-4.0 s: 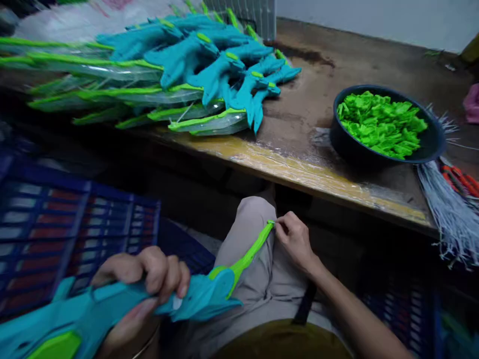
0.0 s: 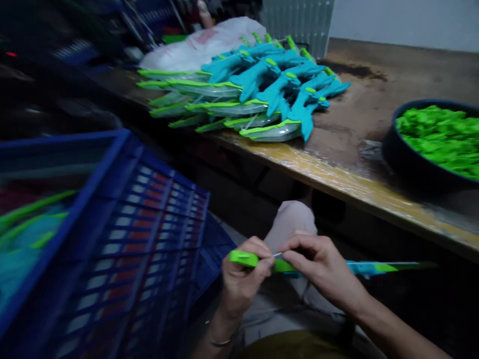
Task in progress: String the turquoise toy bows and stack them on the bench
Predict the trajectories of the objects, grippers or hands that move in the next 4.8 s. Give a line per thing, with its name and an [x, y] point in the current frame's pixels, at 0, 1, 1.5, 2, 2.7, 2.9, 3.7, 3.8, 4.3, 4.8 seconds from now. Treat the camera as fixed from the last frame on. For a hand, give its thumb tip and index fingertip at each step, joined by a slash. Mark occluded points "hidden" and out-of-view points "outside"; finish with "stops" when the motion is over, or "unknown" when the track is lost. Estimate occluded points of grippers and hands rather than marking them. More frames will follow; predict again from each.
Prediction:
turquoise and green toy bow: [346, 267] hidden hidden [344, 280] [285, 296] [341, 265] [346, 269] [344, 265] [333, 257] [330, 257]
white bowstring: [278, 255] [305, 305] [308, 307] [336, 264] [261, 250] [318, 233] [335, 238] [332, 234] [321, 227] [320, 229]
right hand: [280, 252]/[276, 262] [232, 285]/[219, 299] [230, 291]/[210, 311] [252, 274]/[229, 260] [275, 265]/[270, 272] [254, 268]/[240, 262] [251, 249]/[264, 255] [255, 250]/[260, 255] [272, 247]/[266, 258] [269, 246]/[262, 253]

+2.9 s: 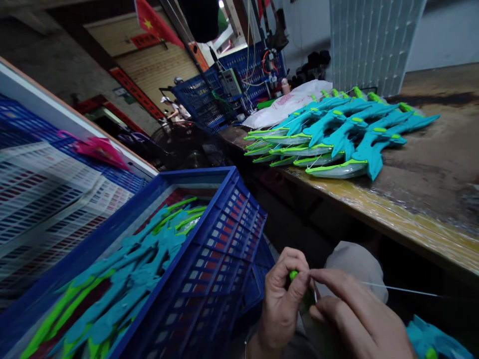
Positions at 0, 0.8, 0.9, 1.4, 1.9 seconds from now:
turquoise and green toy bow: [434, 344] [445, 357] [442, 352] [422, 332] [417, 331]
white bowstring: [397, 289] [423, 306] [418, 299] [400, 285] [398, 287]
left hand: [307, 274]/[312, 286] [321, 278]/[323, 289] [321, 277]/[324, 287] [329, 280]/[325, 287] [327, 276]/[325, 285]
right hand: [321, 297]/[309, 286] [318, 278]/[327, 291] [321, 281]/[323, 289] [336, 286]/[329, 294] [332, 283]/[325, 288]

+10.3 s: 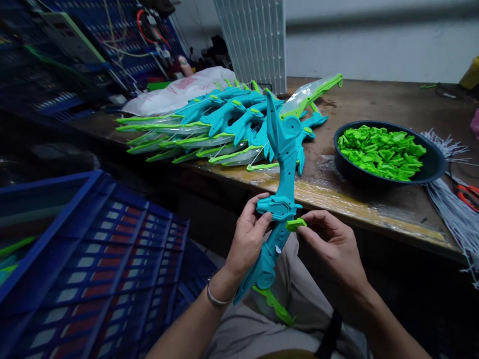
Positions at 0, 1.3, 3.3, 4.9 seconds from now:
turquoise and green toy bow: [278, 207] [297, 211] [290, 266] hidden
small green plastic cap: [296, 224] [295, 204] hidden hidden
left hand: [272, 210]/[266, 195] [301, 205]/[300, 199] [291, 284]/[292, 264] unknown
right hand: [298, 227]/[299, 223] [302, 202]/[294, 205] [289, 276]/[292, 268] unknown

